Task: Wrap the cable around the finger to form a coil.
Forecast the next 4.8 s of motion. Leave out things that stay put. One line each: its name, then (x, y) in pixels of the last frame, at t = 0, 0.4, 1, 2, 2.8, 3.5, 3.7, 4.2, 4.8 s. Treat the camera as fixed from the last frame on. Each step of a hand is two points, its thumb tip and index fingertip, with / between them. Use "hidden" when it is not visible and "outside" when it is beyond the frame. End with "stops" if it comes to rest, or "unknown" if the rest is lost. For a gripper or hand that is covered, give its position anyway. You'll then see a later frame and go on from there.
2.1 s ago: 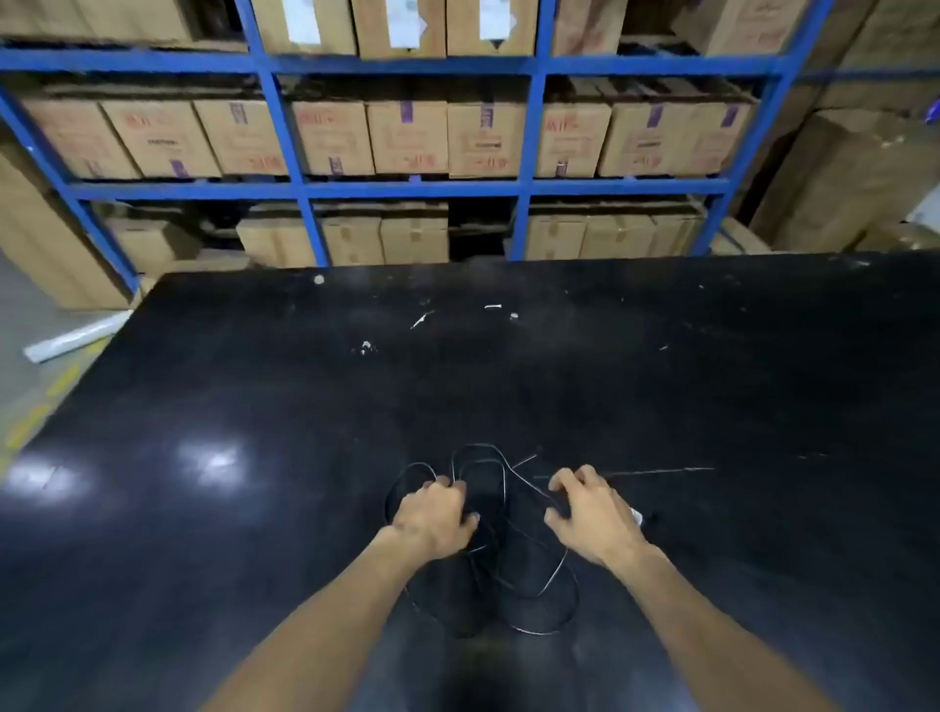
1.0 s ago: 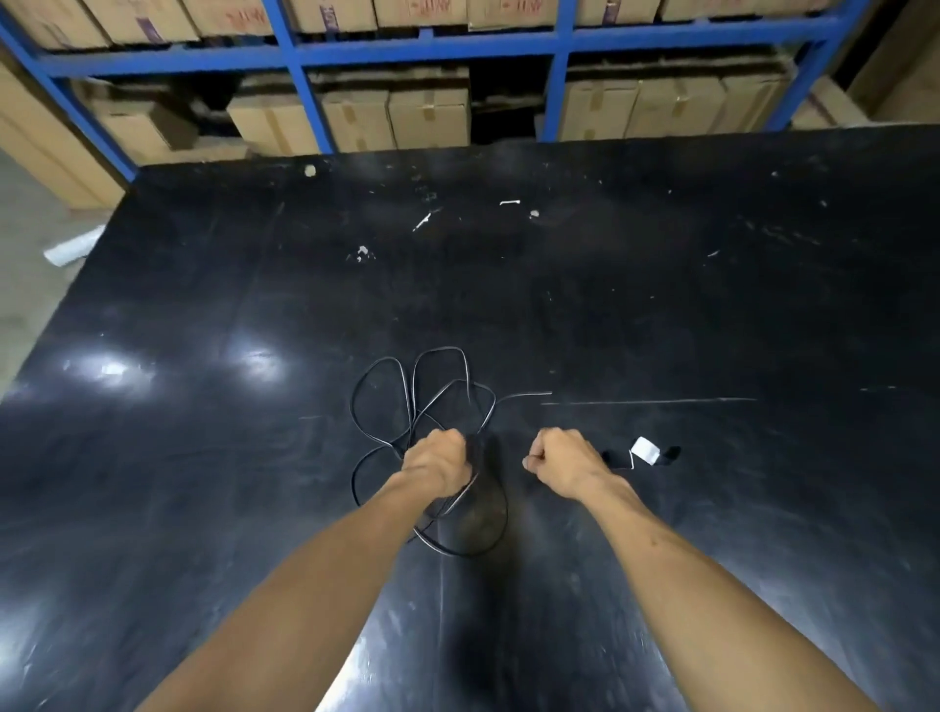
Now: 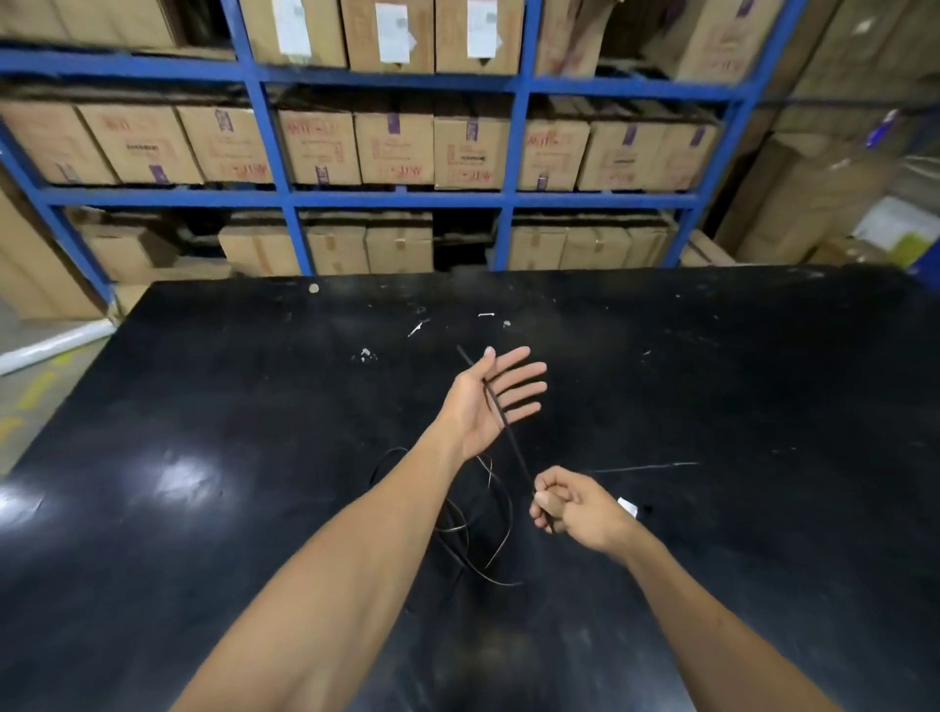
thin black cable: (477, 506) (467, 509) (456, 509) (450, 517) (439, 550) (432, 474) (436, 483) (441, 482) (427, 438)
left hand: (489, 353)/(525, 357) (491, 330)/(521, 334) (473, 312)/(520, 326) (448, 320)/(490, 335) (489, 362)/(547, 391) (340, 241)/(393, 239) (381, 243)/(445, 241) (451, 362)/(491, 384) (358, 221)/(421, 218)
right hand: (540, 497)/(538, 502) (524, 504)/(523, 507) (523, 491)/(525, 510) (533, 353)/(516, 366) (514, 420)/(520, 413) (453, 416)/(429, 410) (446, 411)/(439, 434) (505, 354)/(509, 356) (455, 413)/(434, 422)

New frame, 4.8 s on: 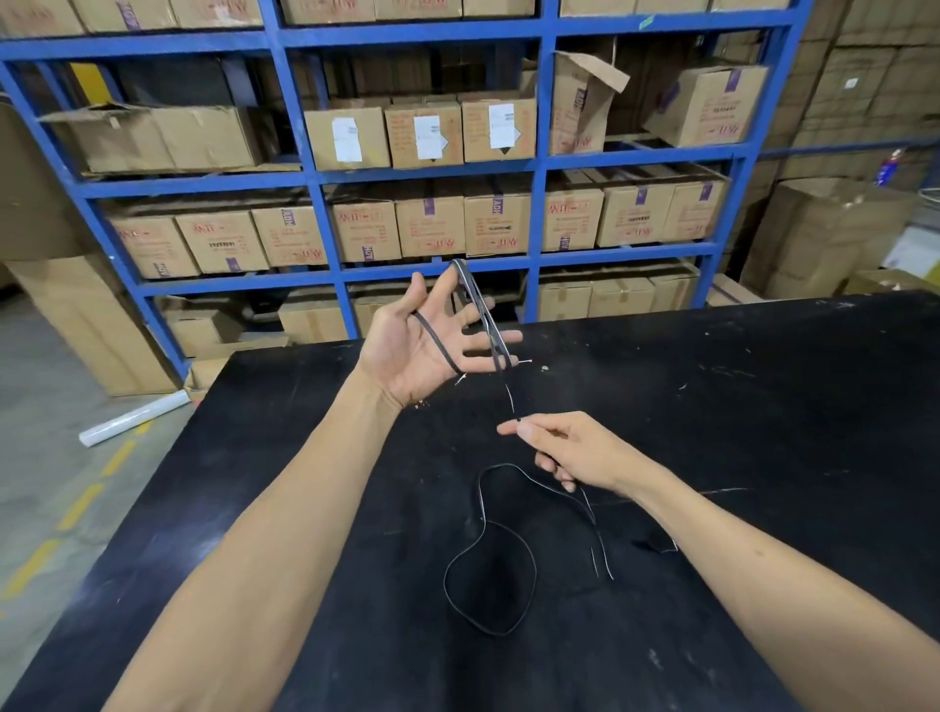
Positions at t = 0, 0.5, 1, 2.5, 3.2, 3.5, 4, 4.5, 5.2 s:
thin black cable: (499, 440) (506, 479) (475, 354) (471, 341) (467, 384) (452, 326) (490, 400) (448, 383) (512, 449)
left hand: (441, 279)/(483, 274) (515, 388)/(554, 409) (417, 300)/(451, 296) (422, 277)/(476, 269) (447, 326)/(482, 341) (403, 289)/(442, 286) (463, 333)/(519, 348) (414, 339)/(457, 345) (495, 375)/(553, 397)
right hand: (519, 423)/(500, 433) (550, 375)/(557, 371) (505, 410)/(486, 414) (490, 395)/(491, 418) (495, 338)/(493, 355) (486, 392)/(464, 375) (521, 399)/(530, 395) (519, 350)/(512, 372) (528, 415)/(542, 418)

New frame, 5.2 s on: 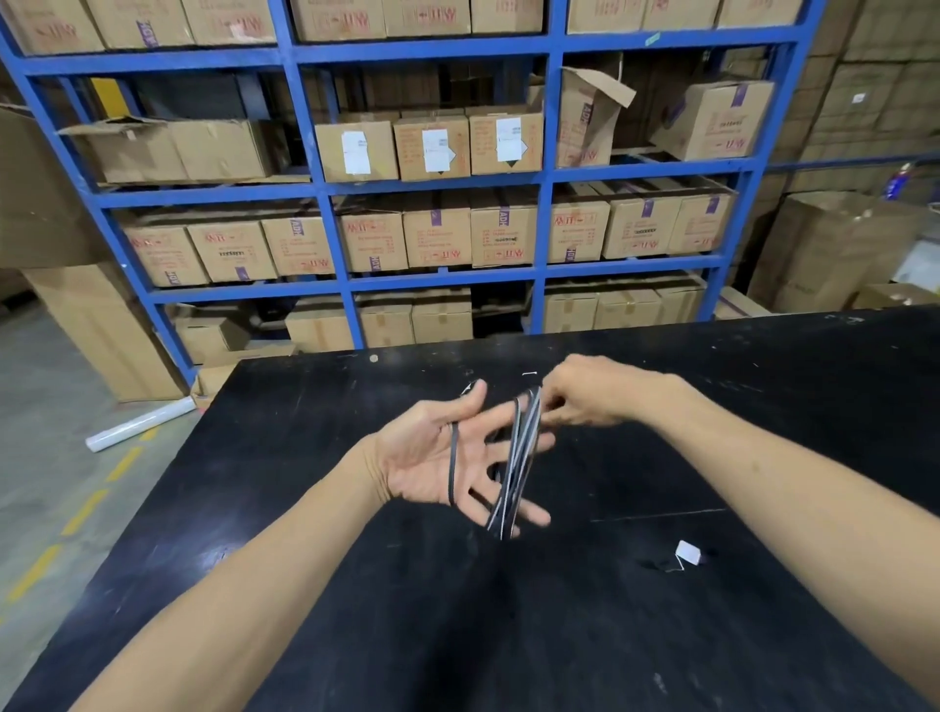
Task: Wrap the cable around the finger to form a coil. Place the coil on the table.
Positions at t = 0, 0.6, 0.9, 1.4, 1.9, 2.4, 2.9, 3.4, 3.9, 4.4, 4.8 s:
thin black cable: (515, 465) (496, 402) (499, 395) (505, 387) (518, 399) (530, 403) (538, 423) (533, 414) (514, 395) (528, 407) (568, 413)
left hand: (499, 391)/(557, 413) (452, 355)/(501, 365) (452, 350)/(506, 353) (473, 344)/(500, 370) (487, 337)/(490, 336) (493, 367)/(505, 389) (534, 374)/(550, 374) (525, 360)/(539, 371) (474, 350)/(487, 356) (506, 344)/(526, 370) (545, 372)/(571, 378)
right hand: (532, 430)/(546, 434) (491, 401)/(489, 401) (492, 400)/(505, 382) (508, 379)/(519, 386) (533, 379)/(526, 391) (566, 366)/(542, 378) (544, 359)/(554, 352) (550, 349)/(539, 346) (536, 354)/(526, 354) (553, 347)/(532, 351) (581, 353)/(571, 354)

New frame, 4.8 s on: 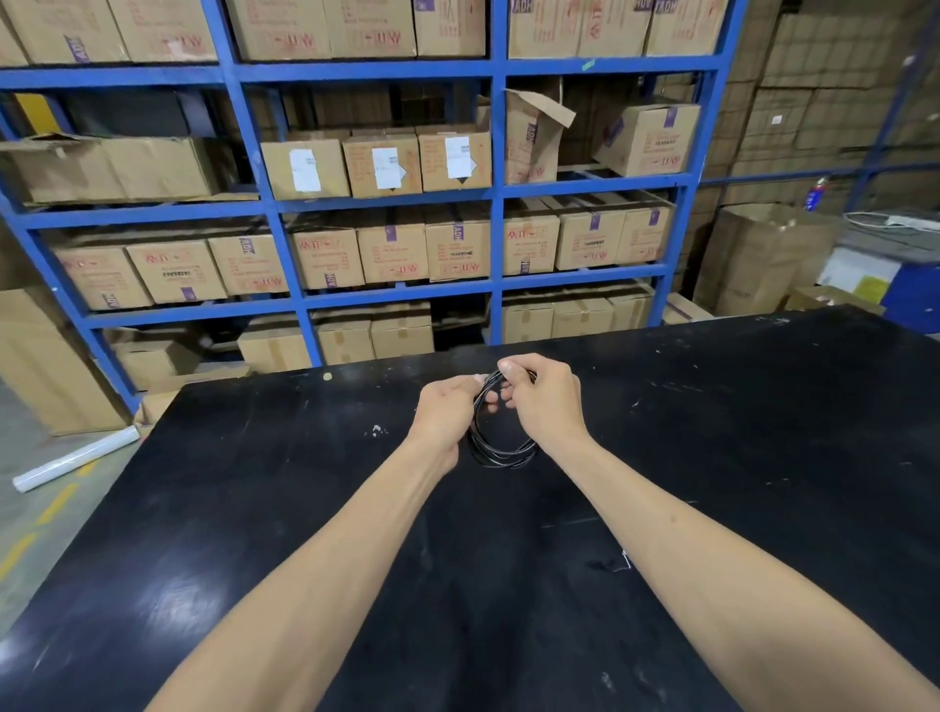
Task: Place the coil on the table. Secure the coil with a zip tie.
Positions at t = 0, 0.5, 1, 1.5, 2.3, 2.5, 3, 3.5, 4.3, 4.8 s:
thin black cable: (501, 423) (581, 450) (617, 482) (578, 506) (606, 495) (619, 484) (602, 479) (603, 478) (611, 465) (610, 453)
black tie with white tag: (631, 552) (631, 552) (631, 552) (634, 552) (629, 436) (614, 447) (606, 461) (608, 441) (634, 436) hidden
left hand: (477, 384)/(502, 389) (562, 418)/(571, 421) (601, 454)/(611, 464) (563, 489)/(573, 493) (596, 468)/(602, 476) (608, 458)/(618, 470) (596, 444)/(602, 455) (598, 441)/(604, 455) (587, 437)/(590, 429) (586, 434)/(583, 417)
right hand: (511, 364)/(503, 366) (585, 406)/(578, 401) (618, 446)/(612, 443) (656, 533)/(658, 545) (641, 432)/(640, 422) (622, 447)/(616, 443) (630, 475)/(605, 441) (617, 438)/(609, 435) (630, 438)/(618, 420) (638, 431)/(628, 437)

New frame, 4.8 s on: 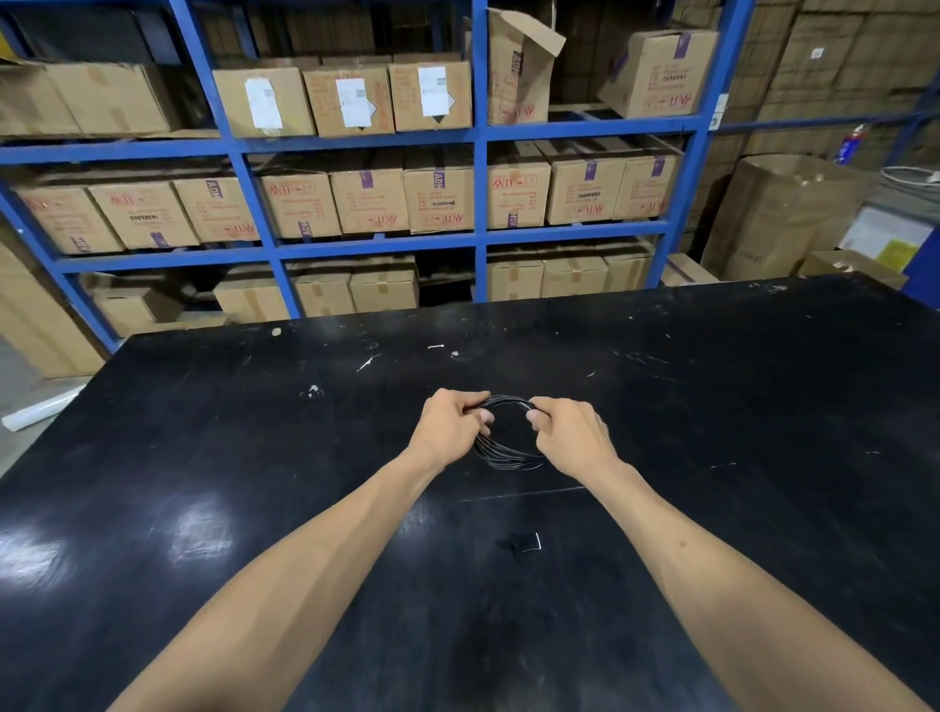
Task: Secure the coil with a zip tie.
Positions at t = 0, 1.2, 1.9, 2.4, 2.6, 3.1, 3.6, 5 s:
thin black cable: (507, 433) (490, 454) (466, 475) (501, 451) (506, 439) (499, 423) (495, 463) (480, 488)
black tie with white tag: hidden (520, 480) (489, 495) (491, 480) (491, 473) (493, 453) (497, 500) (451, 494)
black tie with white edge: (526, 543) (526, 543) (502, 527) (505, 463) (493, 423) (492, 412) (495, 422) (521, 475)
left hand: (480, 412)/(484, 392) (463, 447)/(472, 452) (448, 473)/(450, 467) (494, 457)/(499, 458) (497, 441)/(502, 456) (489, 436)/(496, 447) (483, 443)/(487, 450) (448, 490)/(449, 477)
right hand: (538, 411)/(530, 416) (506, 447)/(508, 442) (509, 510)/(506, 511) (512, 454)/(512, 447) (517, 442)/(508, 442) (514, 432)/(516, 425) (505, 425)/(503, 427) (509, 483)/(514, 475)

